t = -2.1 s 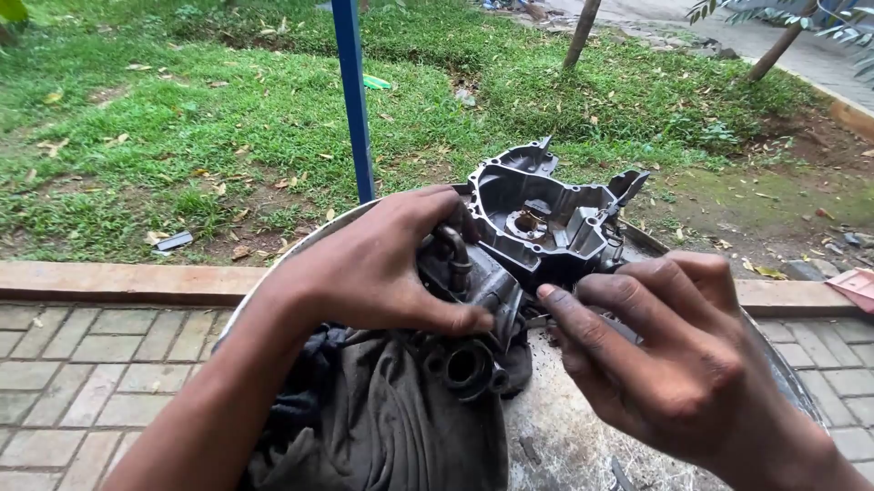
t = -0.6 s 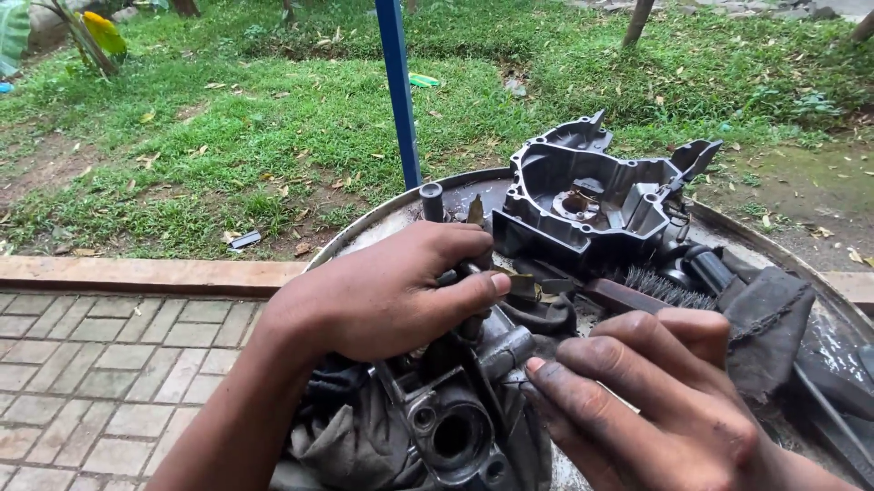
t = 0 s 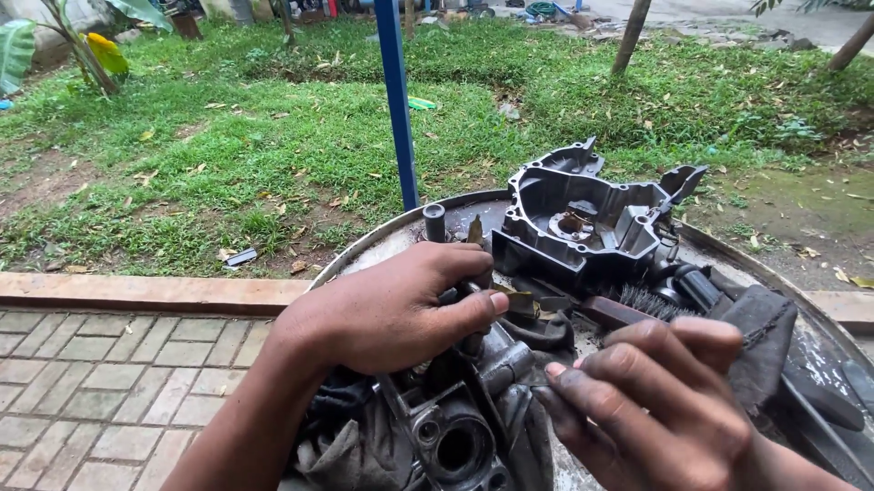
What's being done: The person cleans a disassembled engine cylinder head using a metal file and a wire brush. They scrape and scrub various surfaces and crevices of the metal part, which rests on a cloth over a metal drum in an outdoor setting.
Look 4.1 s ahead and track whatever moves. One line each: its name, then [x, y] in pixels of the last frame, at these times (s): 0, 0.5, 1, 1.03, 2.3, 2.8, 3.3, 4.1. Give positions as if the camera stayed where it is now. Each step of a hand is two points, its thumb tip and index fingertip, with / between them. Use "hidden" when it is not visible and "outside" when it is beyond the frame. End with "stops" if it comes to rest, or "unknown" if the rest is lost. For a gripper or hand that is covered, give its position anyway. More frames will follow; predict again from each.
small thin metal file: [537, 383] [522, 398] [520, 396] [517, 396] [521, 390] [528, 401] [527, 393] [527, 390]
left hand: [507, 302]/[474, 316] [505, 300]/[494, 304] [508, 302]/[497, 304] [507, 301]/[497, 305] [512, 302]/[476, 315] [513, 302]/[498, 305] [516, 303]/[511, 287] [520, 306]/[500, 305]
right hand: [543, 390]/[557, 382] [530, 407]/[545, 397] [525, 397]/[542, 397] [527, 403]/[542, 399] [523, 382]/[535, 389] [537, 395]/[544, 415] [537, 400]/[556, 399] [528, 391]/[559, 396]

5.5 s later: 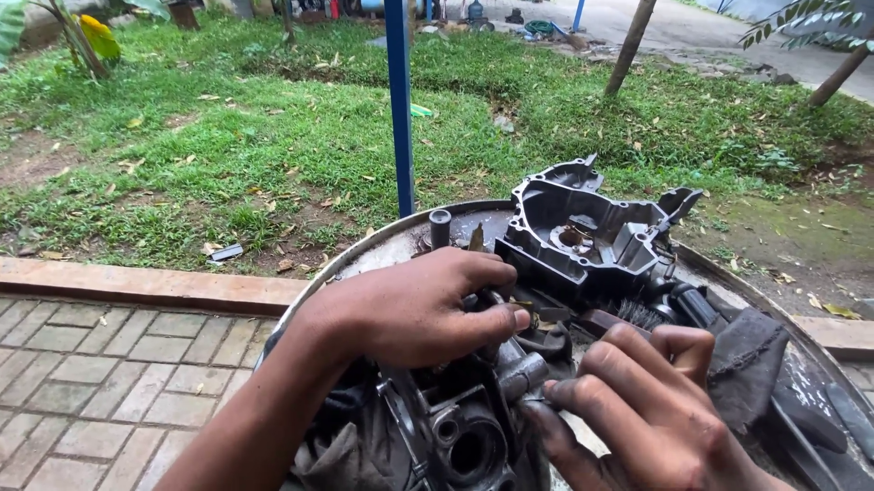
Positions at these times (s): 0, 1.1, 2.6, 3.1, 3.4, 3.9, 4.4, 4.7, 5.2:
small thin metal file: [535, 396] [543, 390] [536, 398] [534, 400] [532, 406] [538, 420] [533, 415] [537, 422] [557, 427]
left hand: [526, 319]/[497, 323] [528, 323]/[490, 327] [531, 321]/[494, 328] [530, 321]/[487, 324] [530, 321]/[492, 324] [533, 318]/[491, 324] [538, 319]/[513, 322] [537, 317]/[519, 317] [535, 320]/[509, 318]
right hand: [532, 402]/[554, 399] [548, 396]/[565, 396] [535, 400]/[556, 398] [533, 402]/[548, 404] [535, 394]/[550, 411] [553, 420]/[568, 435] [560, 426]/[550, 426] [560, 426]/[574, 444] [562, 427]/[581, 430]

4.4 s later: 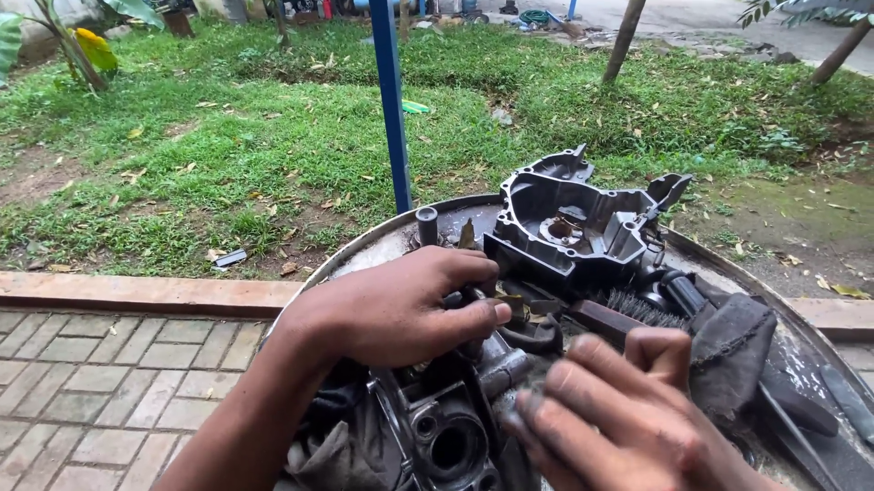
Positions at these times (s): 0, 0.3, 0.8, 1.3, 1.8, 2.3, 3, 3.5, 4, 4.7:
metal engine cylinder head: [448, 402] [446, 403] [447, 409] [452, 383] [446, 388] [448, 390] [442, 391] [446, 394] [445, 392] [446, 384]
small thin metal file: [509, 406] [512, 412] [532, 417] [522, 402] [512, 387] [526, 377] [511, 404] [508, 403] [526, 386] hidden
left hand: [512, 312]/[493, 316] [511, 310]/[498, 311] [508, 314]/[488, 312] [503, 316]/[465, 318] [504, 313]/[470, 315] [505, 310]/[468, 318] [506, 310]/[470, 313] [507, 312]/[470, 315] [508, 309]/[477, 311] [506, 312]/[464, 318]
right hand: [533, 416]/[527, 416] [533, 416]/[550, 433] [536, 417]/[555, 419] [545, 376]/[525, 384] [501, 374]/[515, 385] [529, 366]/[530, 377] [502, 393]/[518, 408] [505, 393]/[521, 410] [521, 387]/[535, 384] [526, 381]/[553, 424]

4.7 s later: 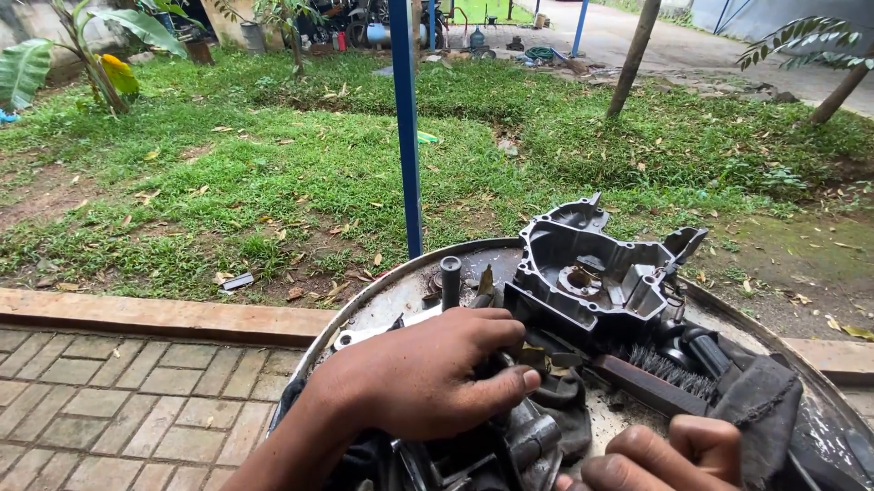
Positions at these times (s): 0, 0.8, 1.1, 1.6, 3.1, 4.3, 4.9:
left hand: [541, 382]/[496, 383] [545, 382]/[501, 380] [545, 381]/[502, 377] [546, 381]/[507, 378] [541, 385]/[502, 382] [542, 387]/[512, 385] [547, 390]/[529, 389]
right hand: [558, 450]/outside [562, 475]/[552, 475] [558, 481]/[552, 469] [558, 477]/[555, 472] [553, 453]/[562, 451] [557, 450]/[569, 451] [569, 458]/[582, 458]

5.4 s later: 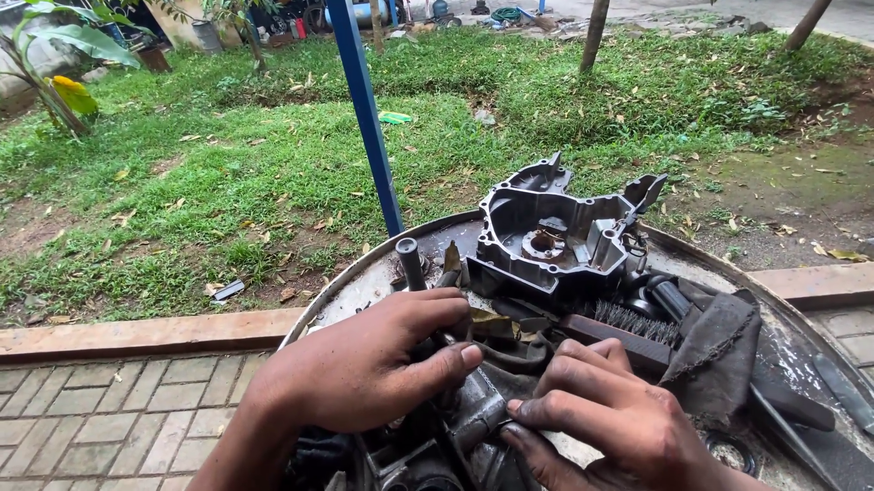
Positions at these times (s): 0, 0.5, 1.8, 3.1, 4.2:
metal engine cylinder head: [432, 442] [433, 444] [442, 425] [437, 433] [442, 434]
left hand: [484, 355]/[490, 345] [481, 353]/[469, 353] [487, 346]/[461, 353] [489, 344]/[470, 350] [493, 341]/[471, 353]

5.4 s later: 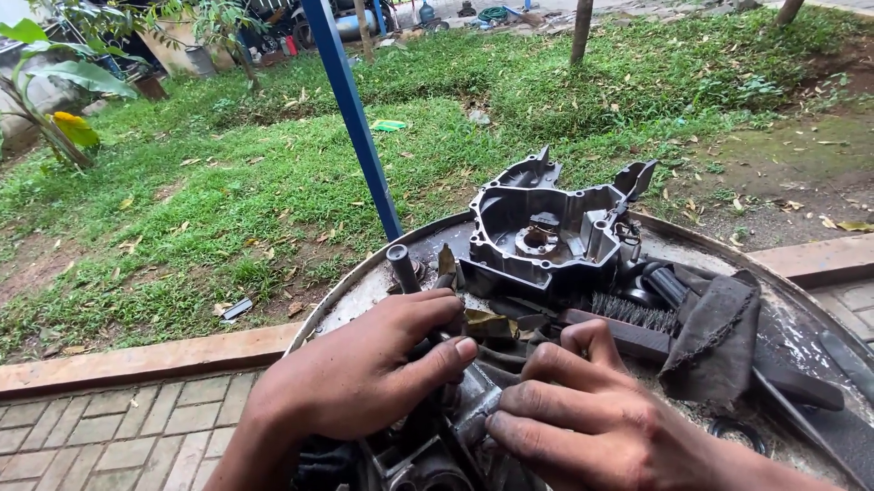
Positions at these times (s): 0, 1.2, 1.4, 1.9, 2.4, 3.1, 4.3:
metal engine cylinder head: [432, 441] [432, 430] [438, 411] [428, 425] [431, 426] [426, 449] [445, 428]
left hand: [476, 346]/[466, 356] [472, 356]/[489, 339] [469, 351]/[489, 340] [466, 353]/[479, 342] [467, 350]/[467, 348] [477, 352]/[440, 357] [499, 335]/[455, 349]
right hand: [514, 457]/[493, 425] [550, 413]/[533, 400] [548, 414]/[524, 406] [512, 422]/[491, 424] [532, 442]/[517, 417] [529, 450]/[500, 431] [531, 424]/[503, 406]

